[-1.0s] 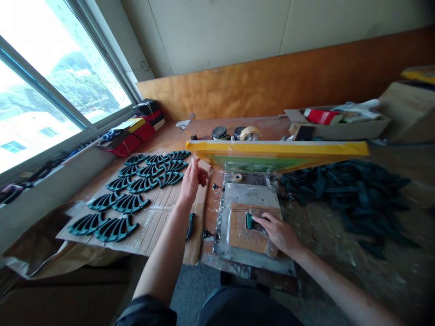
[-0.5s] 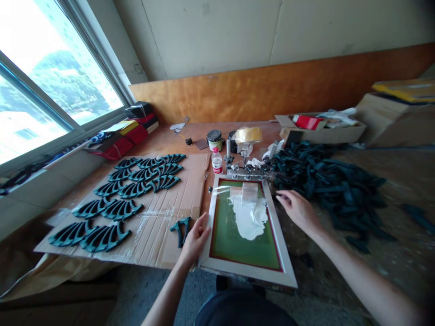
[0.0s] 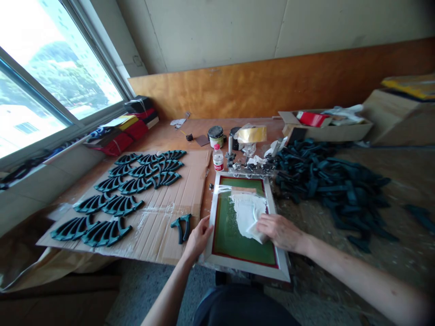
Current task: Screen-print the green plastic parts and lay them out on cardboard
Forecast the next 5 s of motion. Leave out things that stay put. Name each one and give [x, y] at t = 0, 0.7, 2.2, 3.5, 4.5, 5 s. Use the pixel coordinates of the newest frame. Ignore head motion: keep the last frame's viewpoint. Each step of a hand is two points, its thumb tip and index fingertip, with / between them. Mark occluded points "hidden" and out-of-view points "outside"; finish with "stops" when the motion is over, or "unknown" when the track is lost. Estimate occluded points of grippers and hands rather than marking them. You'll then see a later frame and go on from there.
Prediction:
hinged screen-printing frame with green mesh: [244, 222] [250, 218] [263, 158] [244, 223] [267, 156] [272, 155]
small ink squeegee: [257, 230] [253, 181] hidden [263, 219] hidden hidden
green plastic handle part: hidden hidden [275, 201] hidden [253, 220] [178, 235]
left hand: [211, 226]/[210, 217] [204, 206]/[208, 205] unknown
right hand: [264, 226]/[261, 233] [265, 178]/[263, 166] [288, 208]/[279, 197] [264, 225]/[261, 230] [261, 219]/[265, 221] [290, 206]/[283, 206]

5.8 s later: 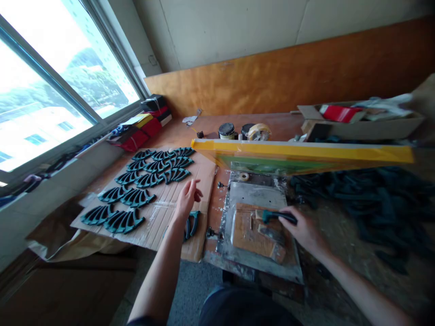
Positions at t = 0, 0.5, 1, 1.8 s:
hinged screen-printing frame with green mesh: [285, 158] [260, 219] [252, 223] [254, 225]
small ink squeegee: hidden [263, 179] [257, 211] [261, 191]
left hand: [193, 181]/[199, 182] [204, 201]/[215, 205] [216, 225]/[215, 217] [212, 217]/[214, 211]
right hand: [283, 217]/[281, 211] [289, 223]/[284, 225] [263, 215]/[260, 218] [264, 189]/[260, 174]

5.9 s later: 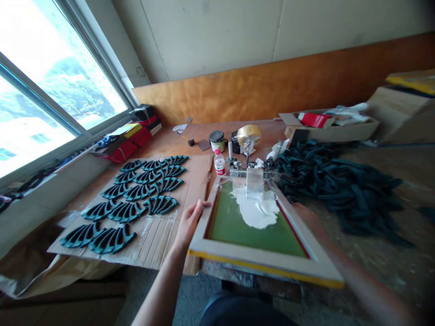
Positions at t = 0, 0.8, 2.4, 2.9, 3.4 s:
hinged screen-printing frame with green mesh: [254, 219] [247, 227] [263, 161] [263, 161] [251, 222]
small ink squeegee: [255, 181] [253, 223] [255, 184] stops
green plastic handle part: hidden hidden [330, 190] [274, 217] hidden
left hand: [201, 203]/[210, 203] [214, 227]/[213, 219] unknown
right hand: [284, 209]/[277, 204] [263, 230]/[259, 233] [328, 193]/[329, 194] [287, 222]/[278, 214] unknown

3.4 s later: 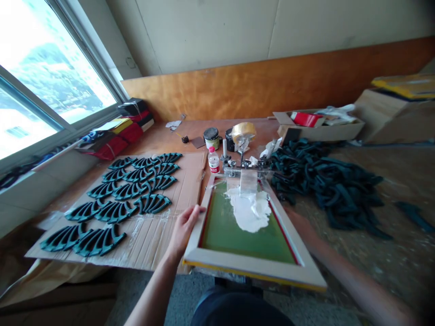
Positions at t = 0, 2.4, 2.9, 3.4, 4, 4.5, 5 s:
hinged screen-printing frame with green mesh: [245, 220] [265, 157] [265, 157] [246, 221] [239, 224] [240, 225] [259, 179]
small ink squeegee: [249, 182] [249, 182] [249, 182] [249, 182] [246, 227] [245, 223] [245, 162]
green plastic handle part: hidden [366, 186] [288, 212] hidden hidden hidden [176, 239]

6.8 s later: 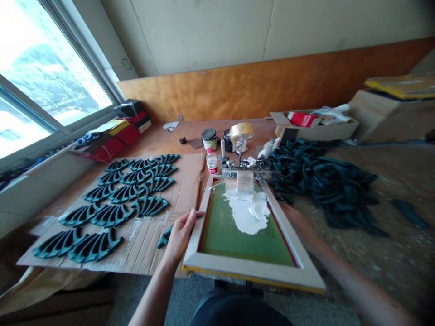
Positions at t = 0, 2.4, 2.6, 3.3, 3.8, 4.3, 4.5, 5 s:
hinged screen-printing frame with green mesh: [245, 223] [239, 165] [239, 165] [256, 168] [240, 226] [240, 224] [240, 225] [256, 185]
small ink squeegee: [245, 182] [245, 182] [245, 182] [245, 182] [245, 204] [246, 227] [250, 224] [247, 161]
green plastic handle part: hidden [153, 257] [159, 250] stops
left hand: [196, 212]/[203, 211] [159, 248]/[164, 254] [165, 245]/[167, 262] [183, 170]/[202, 177] [207, 227]/[204, 217] [206, 227]/[206, 220] [206, 227]/[205, 220] [185, 175]/[198, 177]
right hand: [276, 212]/[268, 207] [332, 214]/[323, 214] [337, 216]/[326, 215] [263, 224]/[252, 219] [249, 207]/[246, 204] [254, 230]/[249, 233] [250, 228]/[244, 225] [269, 201]/[272, 201]

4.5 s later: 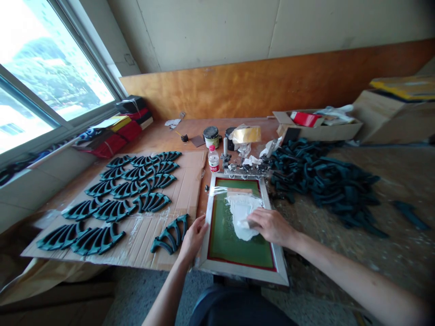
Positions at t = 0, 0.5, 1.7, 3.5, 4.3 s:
hinged screen-printing frame with green mesh: [241, 223] [259, 183] [240, 165] stops
small ink squeegee: [251, 222] [249, 159] stops
green plastic handle part: [162, 244] [162, 244] [151, 251] hidden hidden
green plastic handle part: hidden [253, 223] [155, 257] hidden hidden
left hand: [207, 224]/[206, 217] [189, 171]/[201, 174] [156, 253]/[160, 262] [184, 220]/[184, 206] [303, 174]/[293, 173]
right hand: [251, 225]/[245, 223] [270, 200]/[273, 200] [188, 240]/[184, 233] [306, 231]/[299, 232] [380, 183]/[378, 185]

